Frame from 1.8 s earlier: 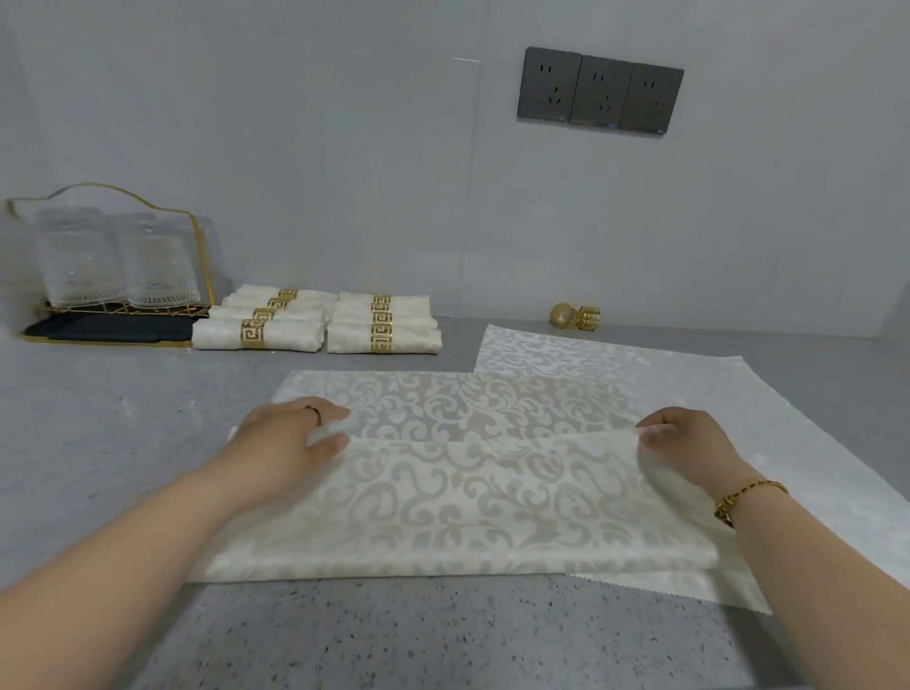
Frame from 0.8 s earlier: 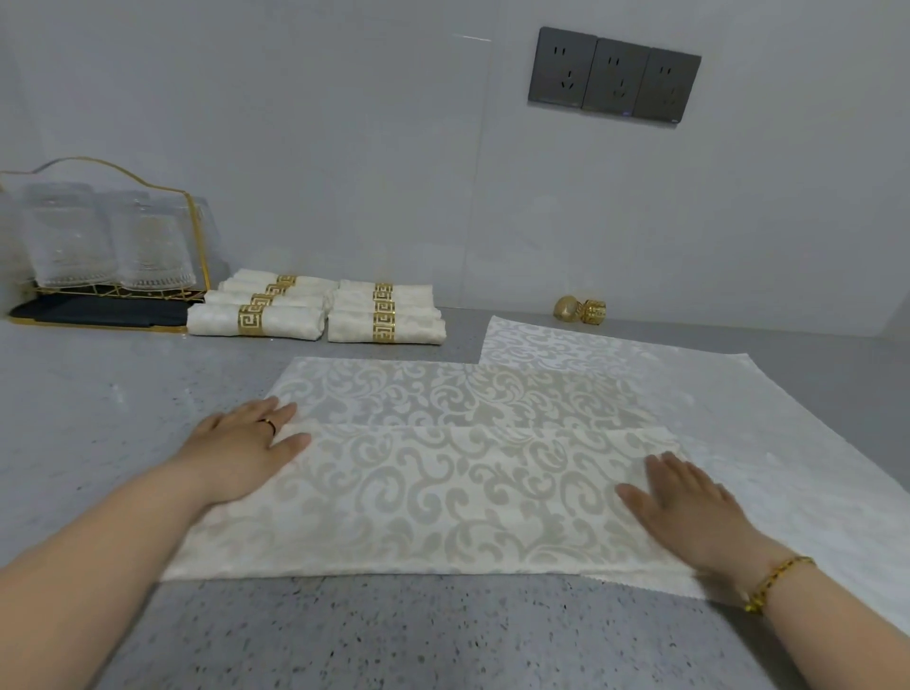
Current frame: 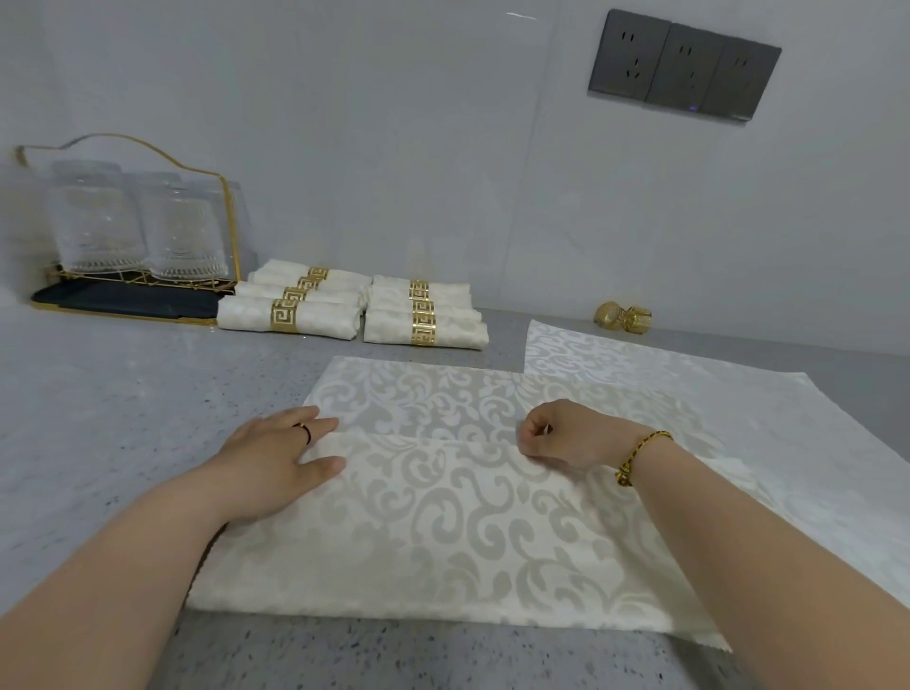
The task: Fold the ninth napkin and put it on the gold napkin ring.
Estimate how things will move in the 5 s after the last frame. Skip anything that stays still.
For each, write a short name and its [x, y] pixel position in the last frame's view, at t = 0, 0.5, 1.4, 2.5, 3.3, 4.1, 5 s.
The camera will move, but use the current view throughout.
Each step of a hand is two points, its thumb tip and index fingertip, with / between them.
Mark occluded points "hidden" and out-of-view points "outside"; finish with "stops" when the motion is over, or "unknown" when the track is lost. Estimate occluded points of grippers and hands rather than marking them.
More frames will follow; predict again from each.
cream patterned napkin: [462, 491] [470, 494] [493, 503] [553, 558] [532, 542] [521, 542] [428, 526]
left hand: [348, 447]/[345, 401] [420, 472]/[405, 416] [390, 459]/[379, 316] [476, 493]/[460, 440] [321, 543]/[308, 464] [320, 462]/[294, 444] [196, 421]/[209, 436]
right hand: [519, 441]/[526, 452] [523, 413]/[523, 415] [544, 399]/[551, 399] [719, 532]/[678, 471] [622, 502]/[637, 459] [564, 538]/[561, 477] [412, 527]/[427, 540]

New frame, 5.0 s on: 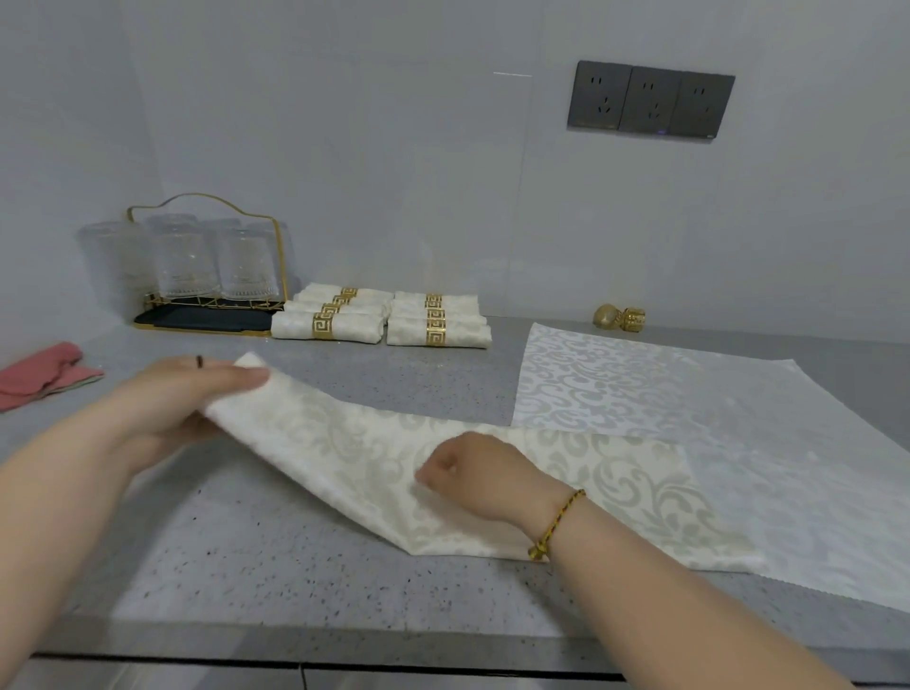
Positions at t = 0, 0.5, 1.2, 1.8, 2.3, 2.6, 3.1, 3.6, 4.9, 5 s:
cream patterned napkin: [427, 455] [525, 488] [601, 495] [595, 494] [584, 495] [592, 495] [496, 468] [491, 451] [460, 464] [460, 463]
left hand: [268, 379]/[278, 386] [604, 436]/[600, 452] [533, 464]/[535, 431] [535, 559]/[550, 482] [573, 553]/[560, 528] [505, 586]/[511, 586] [411, 431]/[426, 408] [510, 511]/[518, 526] [400, 479]/[384, 498] [401, 474]/[382, 493]
right hand: [415, 455]/[429, 473] [560, 415]/[558, 417] [676, 465]/[720, 465] [669, 463]/[677, 418] [645, 498]/[639, 457] [670, 494]/[666, 458] [661, 505]/[657, 456] [637, 549]/[603, 456] [526, 483]/[538, 495] [528, 479]/[536, 485]

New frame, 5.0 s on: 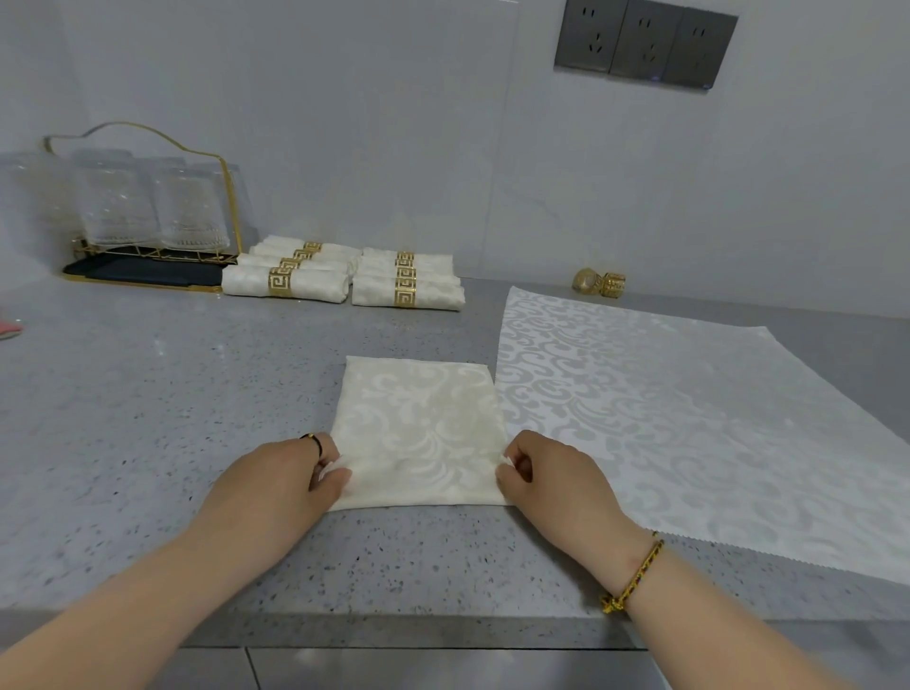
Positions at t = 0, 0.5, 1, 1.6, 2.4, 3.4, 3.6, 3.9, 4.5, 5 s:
cream patterned napkin: [421, 432] [417, 431] [418, 408] [413, 398] [410, 411] [399, 407] [398, 406] [420, 414] [414, 414] [413, 404]
left hand: [356, 445]/[331, 465] [306, 510]/[357, 502] [356, 412]/[359, 412] [364, 418]/[375, 416] [346, 387]/[345, 357] [350, 370]/[353, 361] [375, 360]/[397, 358] [458, 417]/[466, 388] [452, 406]/[454, 402] [447, 410]/[447, 398]
right hand: [495, 450]/[503, 456] [500, 511]/[479, 485] [491, 415]/[493, 432] [472, 425]/[456, 408] [477, 401]/[479, 377] [458, 388]/[467, 397] [452, 384]/[455, 391] [454, 382]/[459, 372] [451, 404]/[438, 401] [451, 406]/[444, 401]

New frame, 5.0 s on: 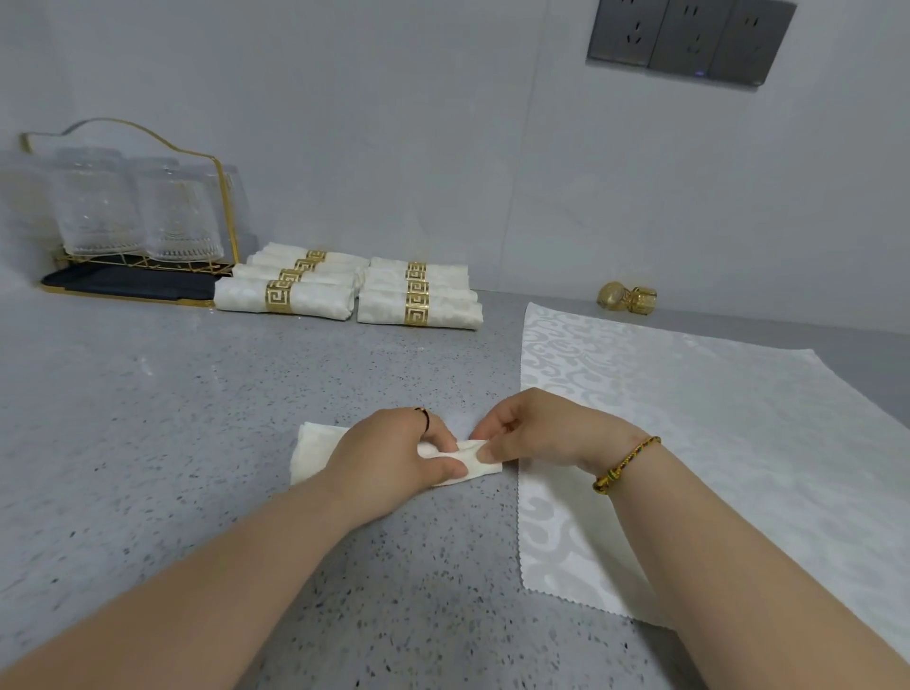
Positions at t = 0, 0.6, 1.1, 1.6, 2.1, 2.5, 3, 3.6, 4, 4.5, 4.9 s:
cream patterned napkin: [427, 452] [448, 422] [391, 381] [383, 381] [379, 383] [376, 398] [357, 432] [417, 410] [415, 397] [426, 418] [383, 440]
gold napkin ring: [613, 296] [613, 296] [613, 296] [604, 287] [567, 303] [537, 405] [543, 402] [501, 403] [508, 389] [480, 408] [478, 414]
left hand: [468, 461]/[468, 447] [481, 427]/[475, 411] [482, 366]/[475, 359] [474, 384]/[466, 373] [481, 365]/[472, 351] [479, 382]/[466, 371] [473, 426]/[460, 413] [464, 413]/[456, 402] [458, 385]/[445, 376] [485, 430]/[478, 419] [512, 473]/[494, 356]
right hand: [472, 456]/[463, 447] [486, 412]/[477, 394] [605, 320]/[604, 304] [597, 299]/[590, 304] [573, 297]/[563, 292] [532, 409]/[517, 385] [528, 400]/[536, 372] [481, 418]/[491, 387] [488, 404]/[499, 375] [463, 428]/[480, 386] [460, 427]/[479, 397]

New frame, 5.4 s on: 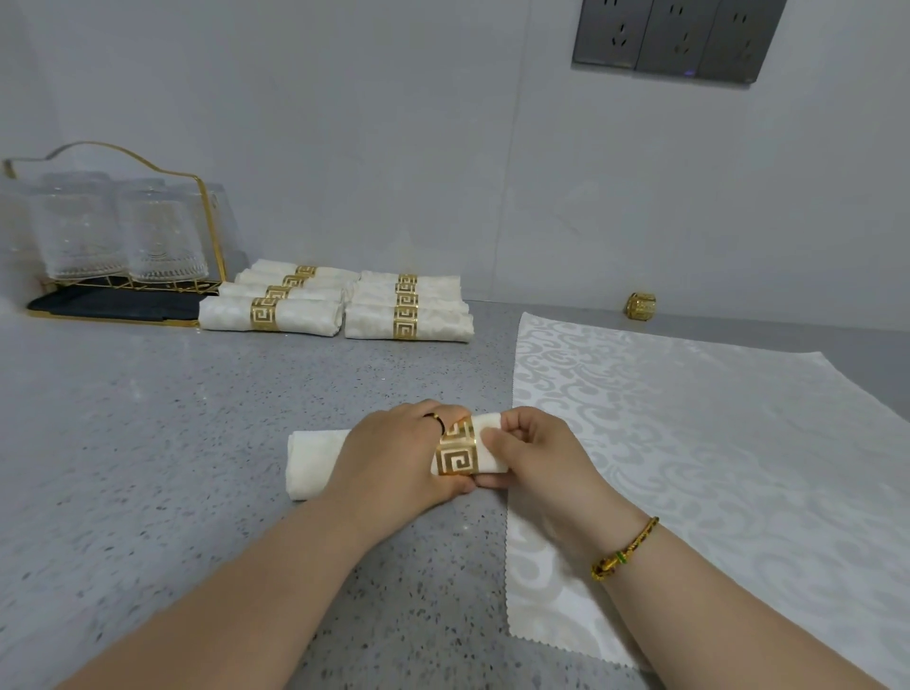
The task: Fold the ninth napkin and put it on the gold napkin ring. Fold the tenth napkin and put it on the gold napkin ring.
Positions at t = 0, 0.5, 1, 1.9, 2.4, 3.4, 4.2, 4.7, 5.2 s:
cream patterned napkin: [341, 461] [458, 439] [452, 452] [446, 452] [427, 416] [244, 325] [250, 332] stops
gold napkin ring: [456, 447] [429, 442] [447, 452] [455, 453] [434, 417] [244, 324] stops
left hand: [490, 459]/[488, 385] [463, 455]/[465, 383] [387, 491]/[402, 426] [392, 484]/[404, 419] [263, 457]/[258, 392] [220, 401]/[224, 374] [236, 407]/[244, 379] [457, 654]/[478, 523] [567, 569]/[530, 550]
right hand: [477, 429]/[481, 437] [516, 420]/[538, 435] [521, 398]/[534, 378] [455, 475]/[447, 396] [427, 427]/[425, 373] [251, 335]/[256, 307] [406, 434]/[415, 374] [571, 524]/[584, 459] [593, 677]/[569, 548]

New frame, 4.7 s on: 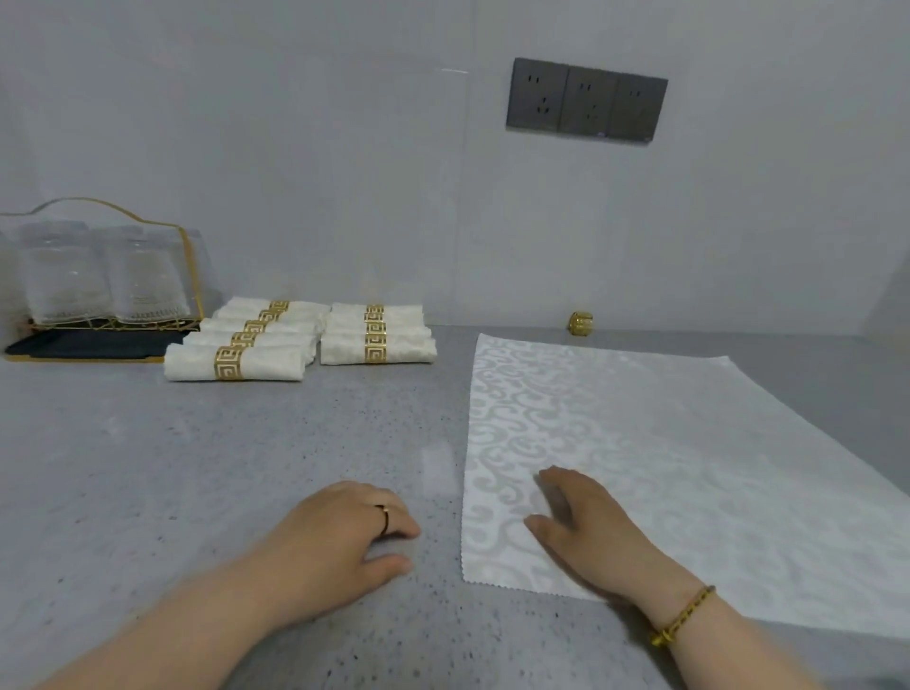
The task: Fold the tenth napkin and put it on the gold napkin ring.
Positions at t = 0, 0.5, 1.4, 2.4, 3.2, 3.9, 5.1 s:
white patterned napkin: [654, 455] [686, 483] [539, 499] [534, 472] [526, 471] [515, 462] [513, 451]
left hand: [431, 579]/[445, 503] [512, 524]/[488, 523] [344, 470]/[319, 503] [449, 542]/[476, 472] [455, 516]/[454, 466] [488, 510]/[494, 464] [468, 485]/[450, 398]
right hand: [519, 498]/[528, 449] [534, 600]/[516, 514] [678, 458]/[664, 475] [651, 441]/[669, 433] [536, 453]/[544, 456] [522, 430]/[526, 439] [546, 343]/[546, 343]

